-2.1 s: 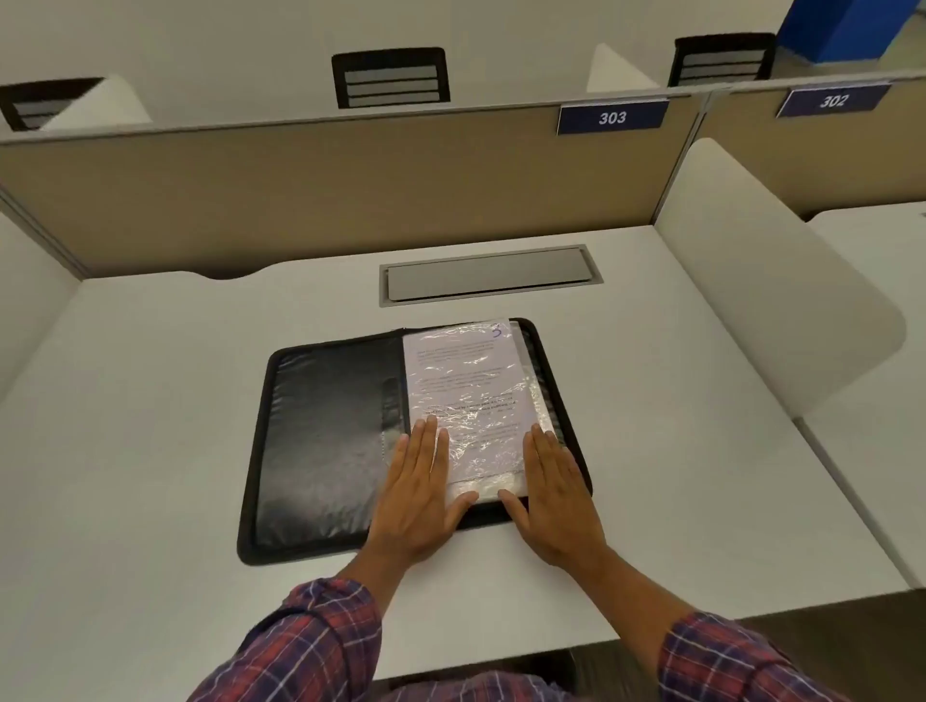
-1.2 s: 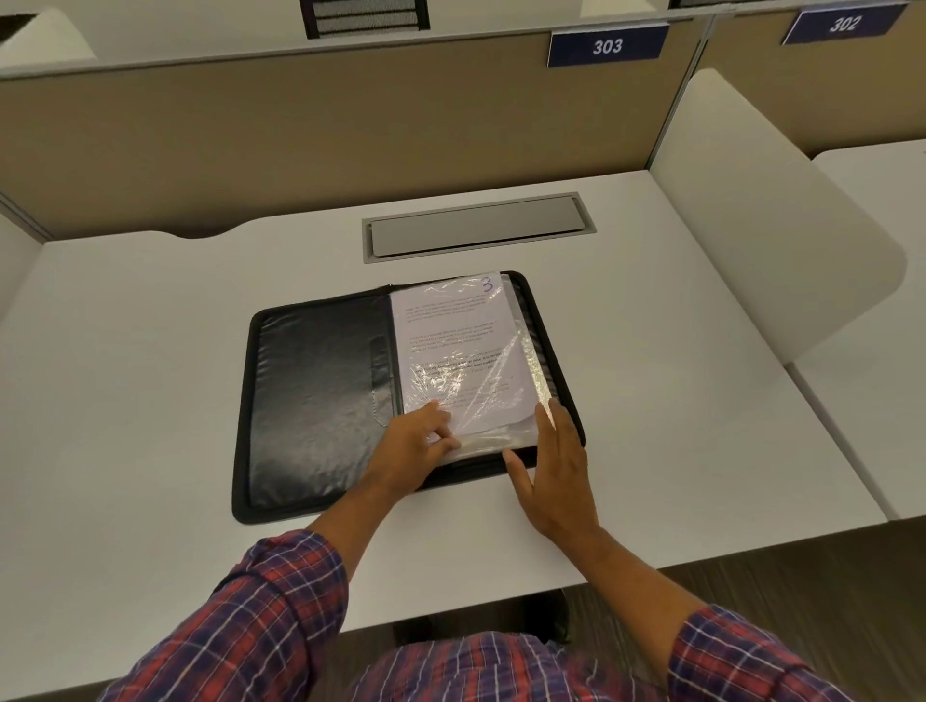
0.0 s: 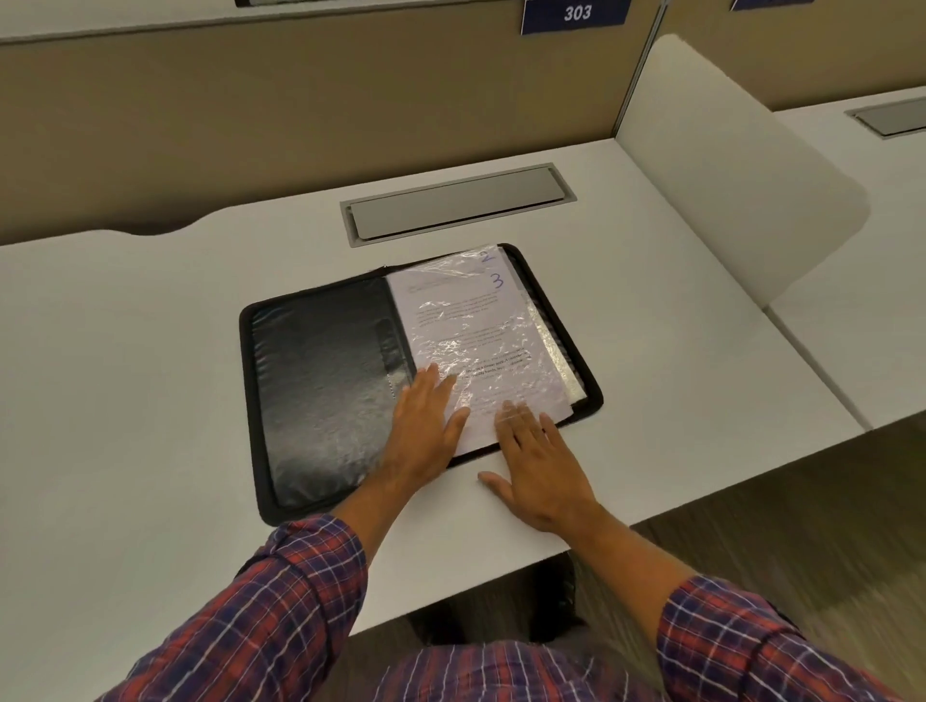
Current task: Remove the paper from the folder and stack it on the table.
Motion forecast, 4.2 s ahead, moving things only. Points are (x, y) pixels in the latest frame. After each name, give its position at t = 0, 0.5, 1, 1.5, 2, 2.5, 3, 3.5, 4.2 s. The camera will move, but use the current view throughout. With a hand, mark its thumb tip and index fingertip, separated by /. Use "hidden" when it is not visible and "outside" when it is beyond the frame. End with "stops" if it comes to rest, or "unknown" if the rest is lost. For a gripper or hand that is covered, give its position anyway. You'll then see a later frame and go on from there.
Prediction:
printed paper marked 3: (482, 362) (494, 391) (497, 395) (517, 443) (541, 484) (531, 540) (407, 477) (243, 422) (118, 344)
left hand: (464, 407)/(451, 372) (483, 435)/(462, 392) (486, 446)/(462, 412) (468, 464)/(458, 475) (501, 518)/(493, 513) (467, 581)/(466, 572) (329, 515)/(334, 511) (147, 444)/(151, 445) (14, 340)/(20, 342)
right hand: (485, 471)/(506, 414) (554, 432)/(567, 410) (575, 426)/(572, 426) (599, 487)/(593, 481) (608, 460)/(603, 469) (600, 495)/(609, 506) (472, 434)/(474, 443) (306, 394)/(303, 403) (169, 310)/(162, 314)

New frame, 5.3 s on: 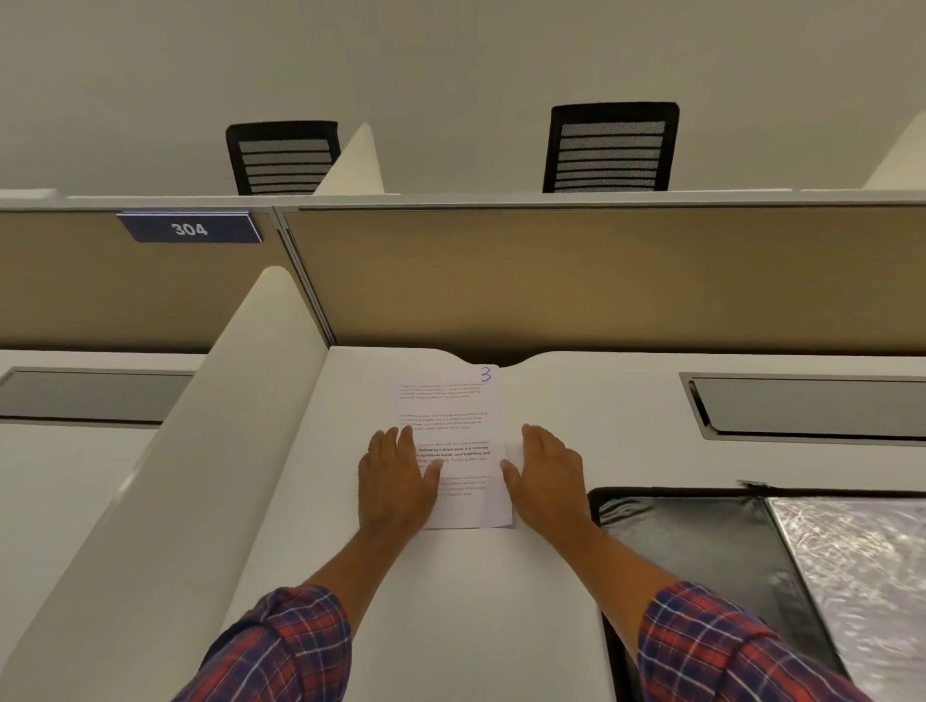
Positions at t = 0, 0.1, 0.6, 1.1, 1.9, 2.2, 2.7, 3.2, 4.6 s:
clear plastic sleeve: (871, 593) (871, 593) (871, 593) (871, 593) (921, 652) (893, 597) (737, 639) (717, 649) (765, 685)
left hand: (439, 457)/(406, 427) (462, 470)/(426, 434) (640, 587)/(590, 515) outside/(802, 619) outside outside (750, 673)/(755, 668) (699, 673)/(659, 575) outside
right hand: (504, 454)/(528, 423) (517, 474)/(543, 432) (681, 590)/(712, 521) outside outside outside outside outside outside

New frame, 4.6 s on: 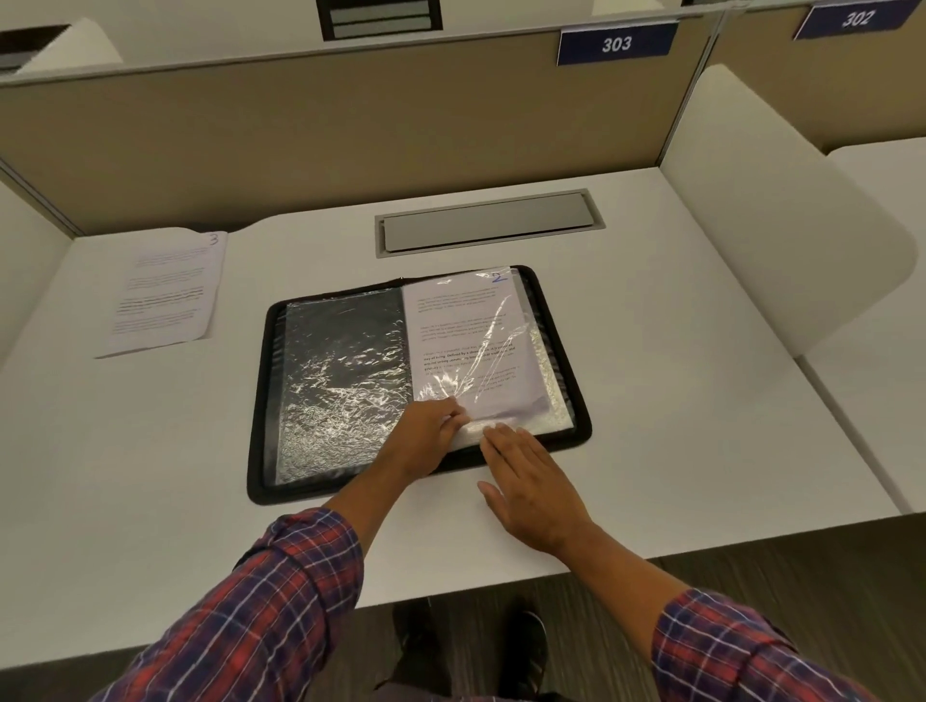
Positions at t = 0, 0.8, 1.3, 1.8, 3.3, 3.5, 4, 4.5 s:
printed paper marked 2: (472, 344) (471, 343) (477, 373) (480, 393) (486, 542) (474, 560) (392, 530) (330, 452)
left hand: (464, 416)/(465, 425) (459, 408)/(463, 409) (473, 446)/(465, 417) (465, 483)/(465, 474) (414, 535)/(397, 514) (394, 564)/(392, 552) (305, 549)/(310, 546) (237, 465)/(250, 463)
right hand: (485, 481)/(490, 438) (468, 462)/(483, 414) (481, 497)/(496, 446) (532, 460)/(544, 432) (531, 541)/(526, 535) (521, 562)/(517, 553) (442, 523)/(445, 525) (380, 430)/(373, 429)

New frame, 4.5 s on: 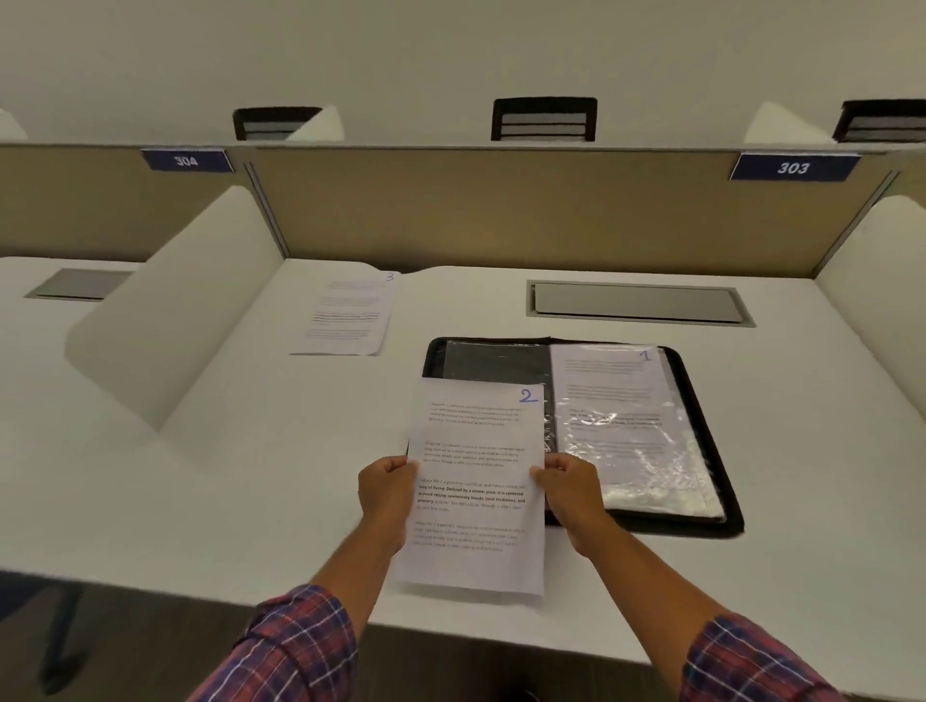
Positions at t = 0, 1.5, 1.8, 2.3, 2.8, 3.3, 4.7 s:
printed paper marked 2: (476, 479) (349, 329) (351, 331) (350, 323) stops
clear plastic sleeve: (628, 426) (628, 426) (628, 426) (628, 426) (628, 426) (628, 426) (557, 377)
left hand: (410, 468)/(419, 469) (299, 311)/(303, 312) (303, 314)/(305, 317) (322, 318)/(310, 308) (383, 350)/(370, 331) (495, 417)/(478, 380) (557, 356)/(529, 372)
right hand: (534, 468)/(528, 465) (387, 314)/(385, 319) (387, 313)/(389, 321) (371, 320)/(396, 304) (415, 358)/(442, 329) (543, 423)/(581, 399) (539, 428)/(548, 404)

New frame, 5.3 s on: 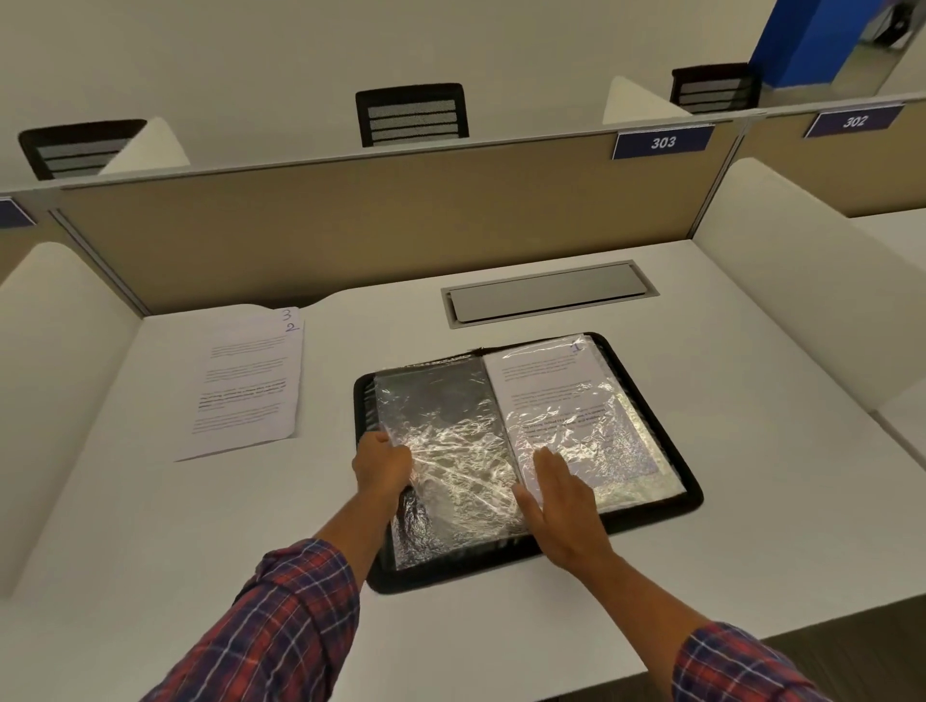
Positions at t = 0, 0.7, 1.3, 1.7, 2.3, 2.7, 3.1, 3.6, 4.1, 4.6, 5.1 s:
printed paper marked 1: (564, 411) (564, 411) (564, 411) (564, 411) (550, 408) (549, 429) (562, 450) (570, 490) (589, 536) (602, 573) (621, 585)
left hand: (398, 455)/(391, 441) (527, 505)/(519, 464) (585, 508)/(580, 508) (586, 498)/(583, 499) (576, 487)/(580, 490) (596, 524)/(591, 496) (600, 552)/(593, 540) (615, 608)/(615, 607) (648, 686)/(637, 668) (597, 622)/(557, 581) (580, 640)/(546, 610)
right hand: (520, 486)/(538, 451) (555, 518)/(570, 478) (629, 543)/(641, 495) (628, 546)/(628, 501) (593, 536)/(596, 477) (608, 563)/(612, 505) (642, 576)/(641, 528) (682, 507)/(688, 491) (670, 511)/(680, 507) (698, 572)/(691, 574) (713, 612)/(706, 608)

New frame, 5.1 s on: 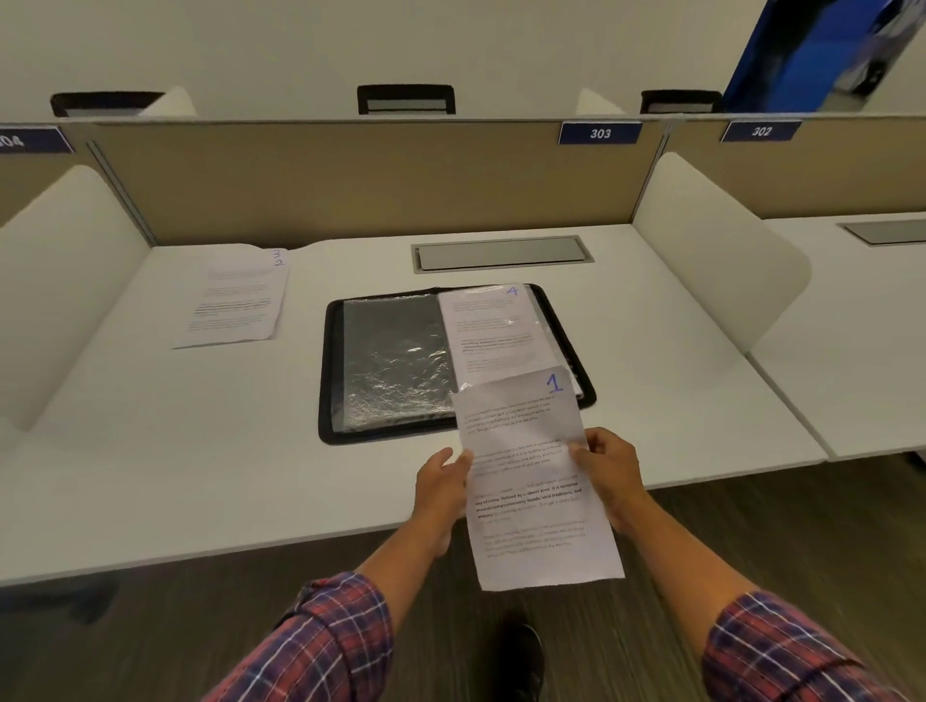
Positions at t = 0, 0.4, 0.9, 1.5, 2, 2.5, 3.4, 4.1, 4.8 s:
printed paper marked 1: (530, 473) (477, 457) (403, 399) (323, 358) (249, 331) (246, 321) (242, 311) (231, 312) (231, 312)
left hand: (468, 454)/(452, 449) (417, 435)/(415, 434) (349, 376)/(348, 376) (265, 335)/(266, 332) (197, 302)/(191, 299) (197, 294)/(192, 295) (219, 294)/(199, 283) (298, 332)/(286, 312) (425, 367)/(406, 338)
right hand: (572, 448)/(567, 446) (522, 421)/(520, 418) (447, 364)/(443, 366) (364, 330)/(358, 334) (287, 303)/(288, 306) (280, 291)/(282, 294) (274, 300)/(293, 291) (338, 337)/(361, 313) (486, 367)/(519, 353)

